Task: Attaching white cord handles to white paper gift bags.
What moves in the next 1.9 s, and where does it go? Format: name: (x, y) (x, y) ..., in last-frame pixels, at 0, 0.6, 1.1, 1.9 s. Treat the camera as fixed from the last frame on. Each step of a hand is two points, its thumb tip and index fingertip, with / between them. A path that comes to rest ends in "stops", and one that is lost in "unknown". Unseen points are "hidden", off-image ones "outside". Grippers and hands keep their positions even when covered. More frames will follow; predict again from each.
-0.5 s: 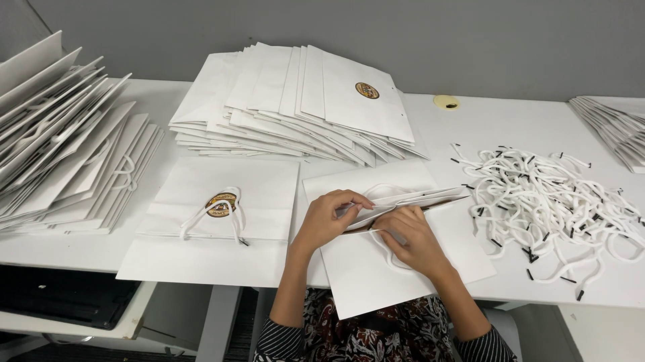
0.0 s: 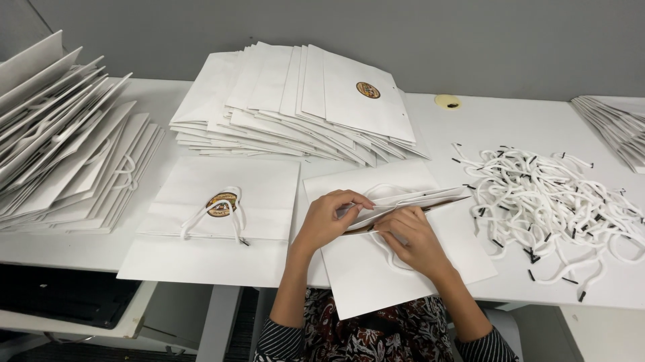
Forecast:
left hand: (361, 207)/(370, 209) (362, 209)/(370, 205) (366, 239)/(371, 222) (342, 339)/(358, 257)
right hand: (380, 235)/(379, 230) (381, 227)/(386, 216) (424, 219)/(429, 206) (399, 331)/(397, 330)

